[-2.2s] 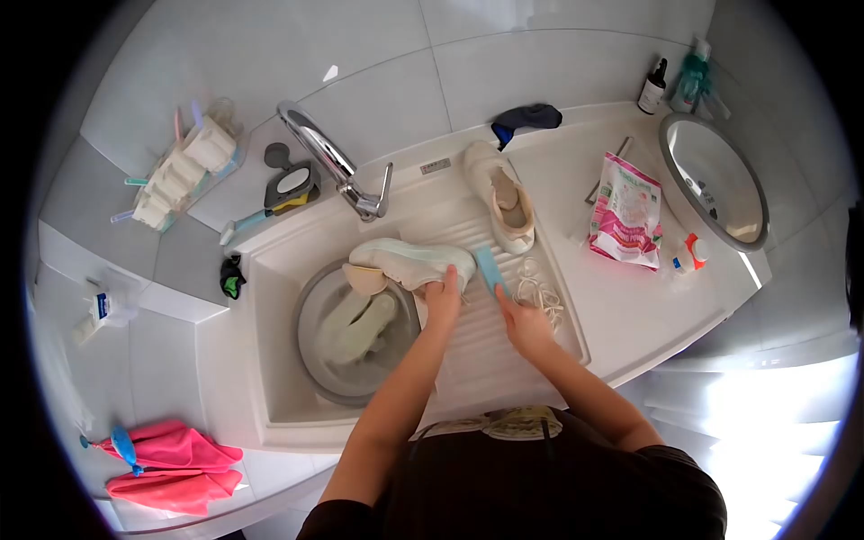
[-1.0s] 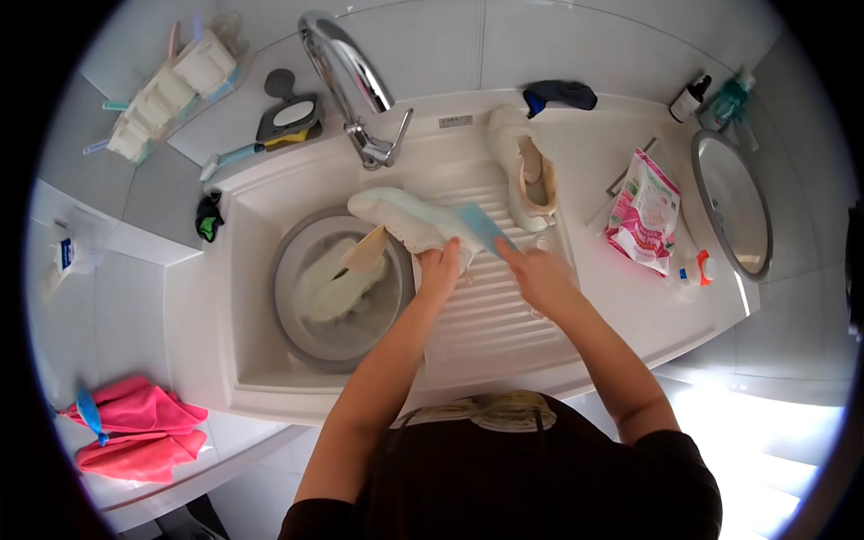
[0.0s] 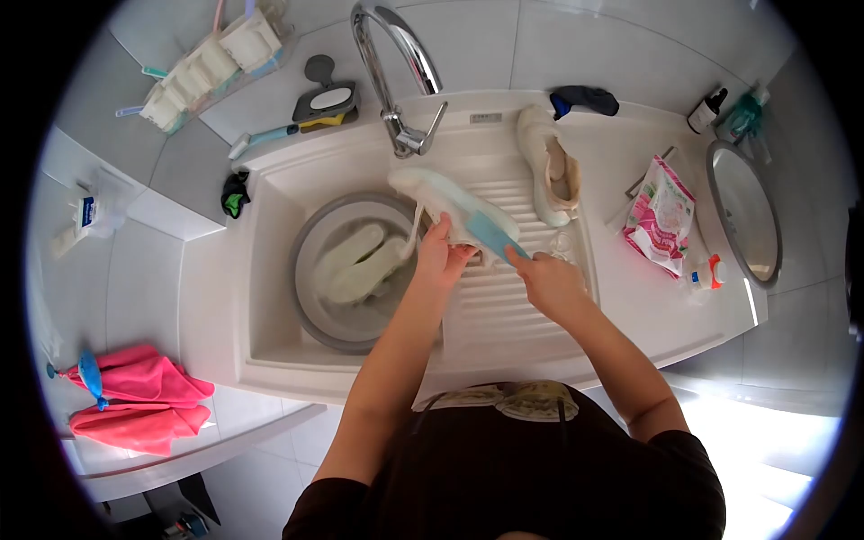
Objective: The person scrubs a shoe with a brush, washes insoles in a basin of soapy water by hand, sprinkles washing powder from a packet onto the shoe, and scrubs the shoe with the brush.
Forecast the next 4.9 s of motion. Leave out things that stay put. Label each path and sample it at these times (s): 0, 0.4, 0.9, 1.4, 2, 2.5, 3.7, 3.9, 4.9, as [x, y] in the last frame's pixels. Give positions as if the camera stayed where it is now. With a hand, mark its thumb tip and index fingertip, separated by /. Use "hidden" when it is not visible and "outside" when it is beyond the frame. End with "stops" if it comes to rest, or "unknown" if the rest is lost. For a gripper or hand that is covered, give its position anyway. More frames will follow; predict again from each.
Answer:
white sneaker: [452, 211] [451, 238] [455, 232] [459, 234] [456, 232] [455, 229] [456, 219] [453, 218] [464, 225]
light blue scrubbing brush: [501, 242] [511, 236] [476, 242] [502, 231] [515, 227] [510, 231] [514, 238] [497, 238] [515, 260]
left hand: [443, 215]/[457, 207] [433, 222]/[458, 221] [451, 220]/[475, 216] [458, 233]/[477, 226] [447, 229]/[473, 219] [447, 229]/[475, 224] [460, 226]/[457, 211] [468, 232]/[467, 215] [492, 265]/[430, 225]
right hand: [529, 277]/[512, 251] [538, 264]/[523, 240] [508, 282]/[487, 251] [534, 273]/[518, 237] [538, 276]/[523, 239] [538, 271]/[517, 240] [534, 267]/[531, 238] [516, 269]/[512, 238] [518, 287]/[520, 257]

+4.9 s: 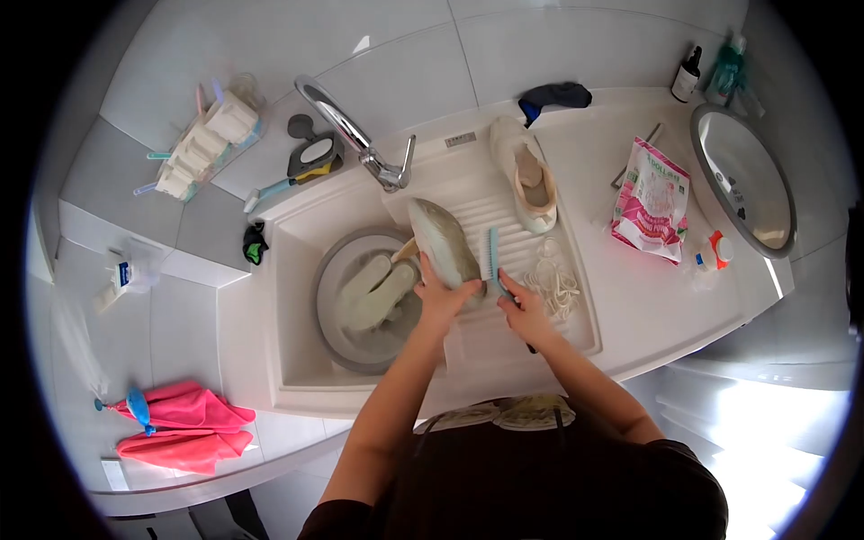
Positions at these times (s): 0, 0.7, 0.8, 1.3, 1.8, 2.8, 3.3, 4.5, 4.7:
white sneaker: [444, 248] [392, 277] [395, 274] [421, 261] [436, 268] stops
light blue scrubbing brush: [495, 274] [437, 308] [450, 291] [495, 253] [443, 254] [461, 212] [441, 225] stops
left hand: [476, 282]/[415, 253] [386, 314]/[373, 282] [386, 316]/[372, 280] [410, 313]/[407, 270] [439, 307]/[419, 252] stops
right hand: [501, 299]/[501, 270] [452, 331]/[453, 315] [471, 315]/[471, 304] [503, 289]/[501, 254] [464, 291]/[461, 258] [480, 237]/[478, 215] [464, 249]/[455, 229] [466, 245]/[466, 230] [467, 244]/[467, 229]

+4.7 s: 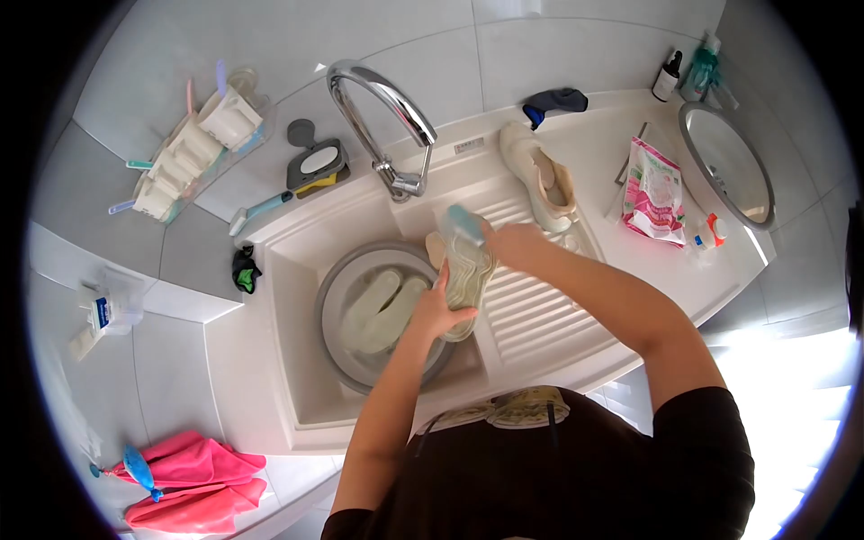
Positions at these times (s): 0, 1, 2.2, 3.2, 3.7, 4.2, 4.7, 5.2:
light blue scrubbing brush: [471, 227] [504, 269] [495, 262] [489, 266] [476, 303] [476, 267] [479, 231] [481, 263]
right hand: [501, 247]/[497, 232] [528, 311]/[516, 275] [514, 310]/[508, 272] [513, 311]/[504, 271] [512, 328]/[488, 290] [517, 302]/[489, 267] [504, 258]/[494, 230] [517, 291]/[499, 260]

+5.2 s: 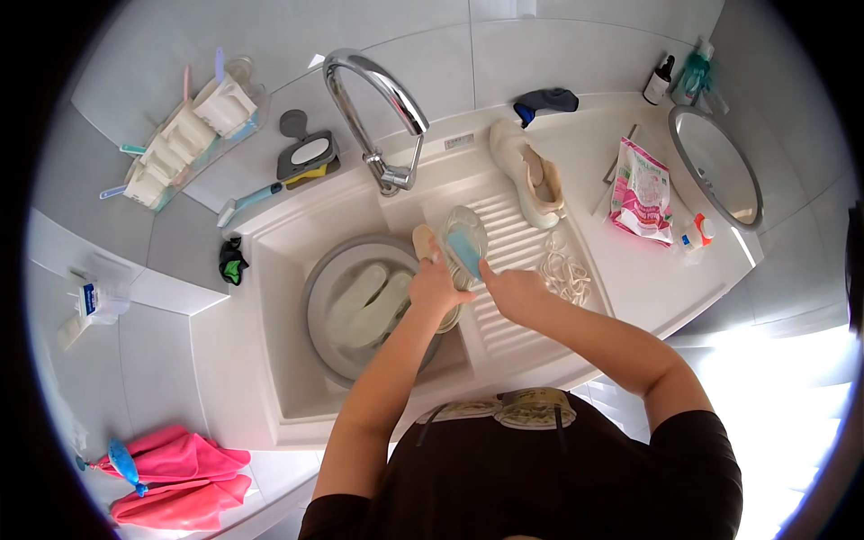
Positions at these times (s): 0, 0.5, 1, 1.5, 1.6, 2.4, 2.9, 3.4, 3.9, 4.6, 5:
white sneaker: [460, 262] [460, 261] [453, 256] [452, 255] [454, 255] [452, 252] [452, 248] [448, 250] [473, 247] [457, 271] [453, 267]
light blue scrubbing brush: [468, 256] [489, 252] [484, 230] [476, 229] [475, 267] [485, 222] [493, 238] [513, 219] [513, 259] [476, 214] [459, 266]
left hand: [472, 300]/[428, 240] [467, 299]/[439, 226] [448, 298]/[439, 223] [444, 296]/[445, 224] [445, 297]/[446, 224] [441, 297]/[445, 224] [440, 296]/[447, 224] [430, 274]/[457, 222] [466, 258]/[473, 235] [459, 288]/[437, 226] [455, 285]/[435, 220]
right hand: [504, 285]/[487, 253] [514, 282]/[508, 260] [511, 258]/[499, 237] [501, 263]/[494, 235] [505, 293]/[492, 262] [501, 246]/[498, 230] [513, 266]/[509, 247] [519, 236]/[516, 223] [511, 285]/[514, 259] [483, 249]/[484, 223] [477, 308]/[468, 267]

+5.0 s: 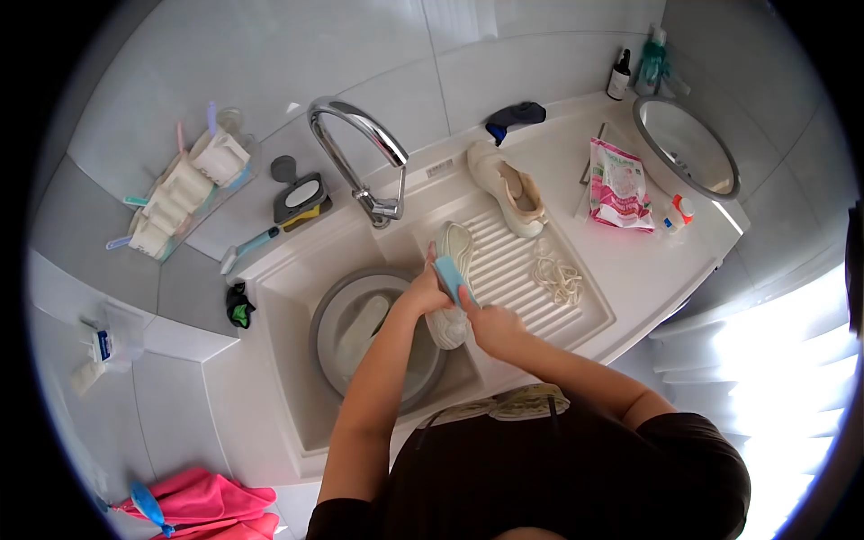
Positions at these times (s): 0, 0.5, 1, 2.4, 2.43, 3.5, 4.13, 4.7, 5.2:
light blue scrubbing brush: [454, 282] [448, 286] [459, 281] [473, 222] [473, 223] [447, 229] [455, 240] [448, 240] [486, 272]
right hand: [476, 319]/[463, 282] [471, 333]/[459, 292] [482, 327]/[471, 287] [480, 256]/[483, 226] [480, 265]/[481, 233] [468, 257]/[457, 240] [475, 263]/[469, 251] [471, 270]/[463, 254] [492, 283]/[489, 264]

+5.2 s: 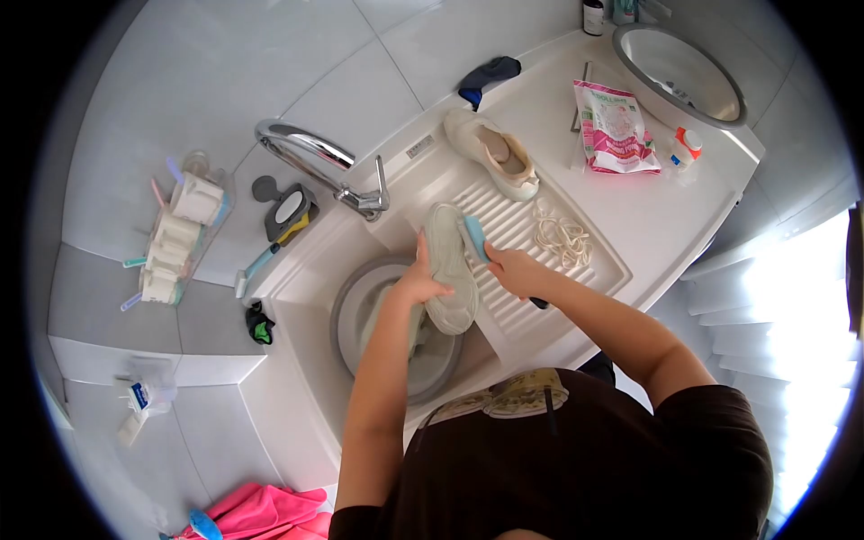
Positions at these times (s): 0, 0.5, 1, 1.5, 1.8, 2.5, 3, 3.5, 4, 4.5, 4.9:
white sneaker: [450, 267] [450, 268] [448, 269] [449, 268] [449, 268] [454, 267] [456, 264] [467, 256] [483, 241] [492, 238] [492, 238]
light blue scrubbing brush: [481, 247] [481, 250] [471, 237] [473, 216] [474, 225] [450, 199] [463, 196] [520, 237] [541, 266] stops
left hand: [450, 291]/[417, 229] [451, 291]/[418, 229] [451, 292]/[415, 231] [453, 291]/[418, 228] [453, 291]/[420, 226] [454, 291]/[419, 227] [456, 282]/[427, 221] [490, 282]/[442, 237] [455, 304]/[433, 281] [398, 343]/[375, 318] [410, 344]/[393, 321]
right hand: [489, 258]/[483, 238] [491, 271]/[486, 249] [484, 265]/[480, 238] [485, 229]/[486, 231] [482, 241]/[477, 221] [470, 231]/[459, 198] [467, 207]/[470, 203] [527, 255]/[519, 237] [479, 291]/[460, 274] [404, 336]/[399, 308] [412, 336]/[406, 305]

